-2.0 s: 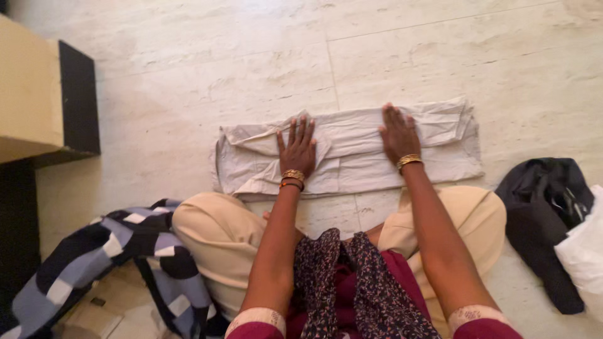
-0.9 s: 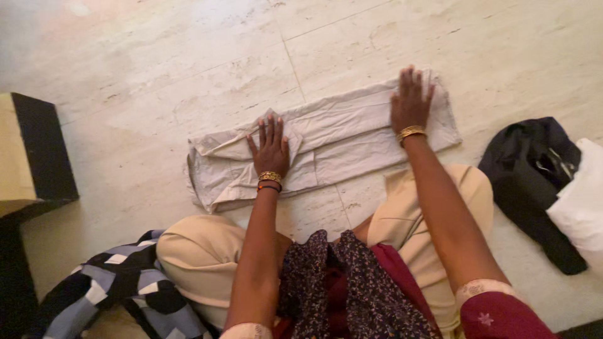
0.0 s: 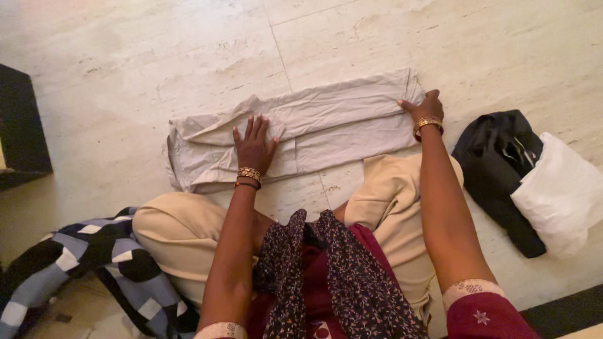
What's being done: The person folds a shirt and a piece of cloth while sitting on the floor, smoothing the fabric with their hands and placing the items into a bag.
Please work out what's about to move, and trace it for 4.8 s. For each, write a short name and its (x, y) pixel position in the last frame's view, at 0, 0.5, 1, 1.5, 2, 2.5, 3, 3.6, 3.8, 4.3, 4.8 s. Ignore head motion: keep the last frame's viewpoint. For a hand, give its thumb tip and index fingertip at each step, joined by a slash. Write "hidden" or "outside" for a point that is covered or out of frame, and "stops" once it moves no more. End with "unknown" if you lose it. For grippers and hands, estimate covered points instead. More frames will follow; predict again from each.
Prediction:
light grey collared shirt: (300, 132) (295, 130) (274, 136) (258, 140) stops
left hand: (276, 138)/(266, 118) (277, 141)/(262, 118) (274, 141)/(260, 119) (273, 144)/(259, 120) (272, 142)/(257, 117) (270, 141)/(256, 116) (270, 140)/(256, 114) (267, 144)/(252, 119) (269, 143)/(255, 117) (273, 142)/(259, 118) (267, 139)/(260, 117)
right hand: (397, 102)/(428, 95) (395, 100)/(412, 94) (361, 98)/(369, 89) (296, 107)/(296, 112) (275, 125)/(292, 101) (296, 113)/(300, 94) (298, 114)/(303, 96) (303, 117)/(305, 95) (287, 121)/(294, 101) (280, 124)/(284, 106) (332, 124)/(349, 116)

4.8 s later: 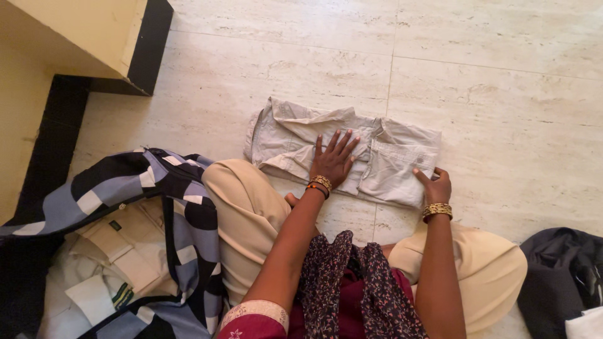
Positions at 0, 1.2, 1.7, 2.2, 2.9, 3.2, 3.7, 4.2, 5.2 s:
light grey collared shirt: (343, 153) (345, 155) (341, 155) (352, 155) (357, 158) (359, 158) (395, 159) (403, 165) (413, 160)
left hand: (353, 158)/(357, 137) (357, 160)/(359, 140) (361, 169)/(362, 143) (367, 171)/(370, 145) (282, 139)/(267, 136) (292, 133)/(276, 123) (422, 146)/(412, 113) (393, 154)/(396, 143) (381, 210)/(379, 187)
right hand: (414, 171)/(432, 171) (360, 150)/(374, 134) (409, 141)/(389, 131) (414, 177)/(428, 176) (360, 168)/(372, 146) (359, 170)/(372, 147) (440, 158)/(416, 147) (419, 169)/(428, 154) (446, 181)/(460, 177)

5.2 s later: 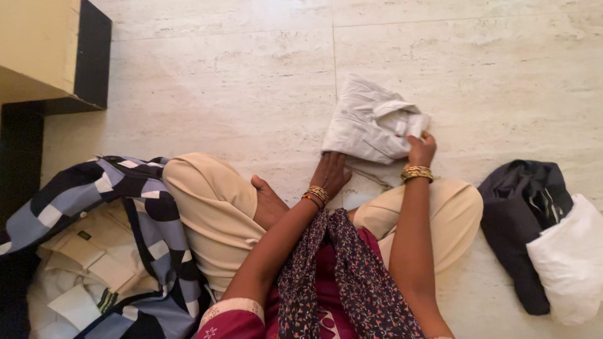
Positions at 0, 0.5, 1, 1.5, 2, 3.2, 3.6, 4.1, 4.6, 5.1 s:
light grey collared shirt: (372, 121) (371, 130) (358, 123) (345, 120) (349, 125) (330, 144) (327, 142) (328, 153) (328, 141) (329, 141)
left hand: (351, 174)/(346, 153) (353, 174)/(340, 149) (322, 168)/(318, 151) (320, 135)/(326, 135) (315, 132)/(327, 132) (320, 115)/(315, 93) (325, 136)/(308, 115) (326, 137)/(309, 114) (324, 138)/(317, 117) (328, 138)/(316, 116)
right hand: (407, 134)/(420, 129) (411, 159)/(427, 149) (390, 152)/(414, 137) (379, 103)/(390, 94) (377, 121)/(379, 108) (355, 119)/(357, 101) (331, 130)/(338, 109) (333, 132)/(347, 111) (328, 136)/(335, 114) (329, 136)/(339, 113)

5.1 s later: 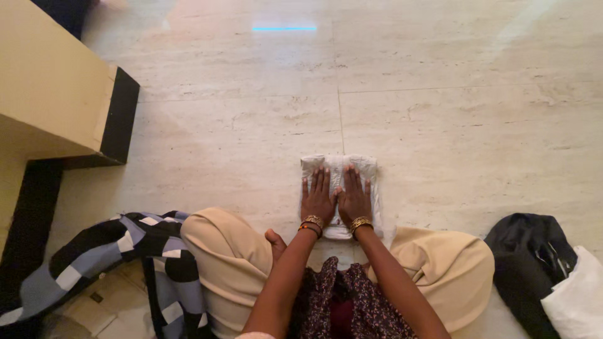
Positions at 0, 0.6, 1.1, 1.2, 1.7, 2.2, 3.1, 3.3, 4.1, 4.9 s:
light grey collared shirt: (339, 194) (342, 198) (341, 201) (343, 201) (340, 205) (338, 201) (271, 216) (171, 264) (105, 315) outside
left hand: (338, 190)/(326, 170) (338, 192)/(329, 171) (334, 219)/(329, 190) (336, 215)/(330, 189) (314, 191)/(298, 186) (314, 193)/(304, 186) (283, 203)/(265, 172) (190, 242)/(172, 216) (102, 328)/(108, 329) outside
right hand: (340, 189)/(348, 168) (342, 192)/(350, 172) (341, 194)/(351, 174) (342, 194)/(352, 174) (360, 192)/(382, 175) (361, 200)/(372, 198) (309, 223)/(303, 196) (231, 226)/(222, 210) (104, 288)/(92, 253) (110, 308)/(86, 288)

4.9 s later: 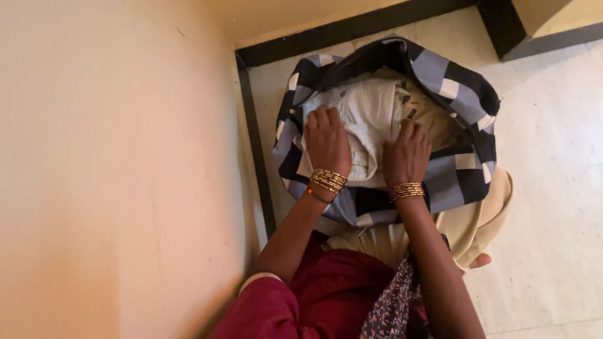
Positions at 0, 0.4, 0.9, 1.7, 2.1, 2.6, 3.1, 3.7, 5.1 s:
light grey collared shirt: (356, 130) (357, 146) (359, 131) (359, 134) (360, 136) (465, 219) stops
white long-sleeved shirt: outside outside outside outside outside outside outside outside (524, 332)
left hand: (339, 128)/(332, 117) (358, 124)/(354, 97) (370, 113)/(354, 85) (392, 157)/(377, 102) (397, 162)/(386, 117) outside outside outside (521, 321)/(533, 318)
right hand: (383, 147)/(404, 126) (353, 140)/(361, 119) (340, 176)/(357, 129) (377, 233)/(378, 231) (393, 255)/(394, 234) outside outside outside outside

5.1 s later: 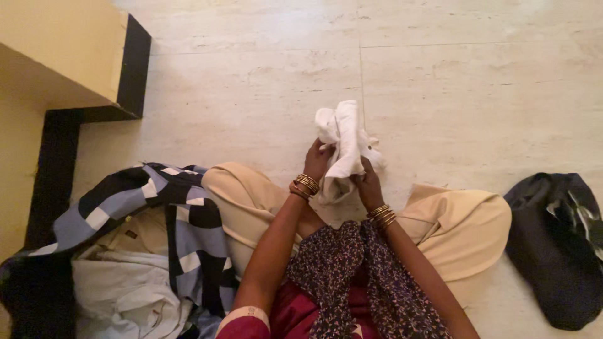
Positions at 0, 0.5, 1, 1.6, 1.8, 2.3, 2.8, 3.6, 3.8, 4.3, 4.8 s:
white long-sleeved shirt: (344, 146) (351, 158) (336, 156) (385, 81) (378, 111) (379, 113) (376, 113) (376, 119) (369, 117) (379, 115) (385, 135)
left hand: (334, 149)/(333, 137) (337, 158)/(337, 150) (306, 140)/(309, 139) (253, 123)/(257, 117) (254, 133)/(248, 133) (312, 149)/(308, 122) (307, 131)/(304, 128) (300, 151)/(293, 148) (296, 144)/(291, 141) (286, 149)/(287, 131) (308, 146)/(304, 143)
right hand: (350, 172)/(357, 155) (370, 171)/(373, 157) (377, 168)/(368, 154) (482, 129)/(498, 129) (473, 151)/(506, 158) (392, 163)/(404, 140) (389, 167)/(391, 148) (412, 149)/(410, 129) (402, 152)/(399, 138) (383, 163)/(405, 141) (466, 149)/(469, 142)

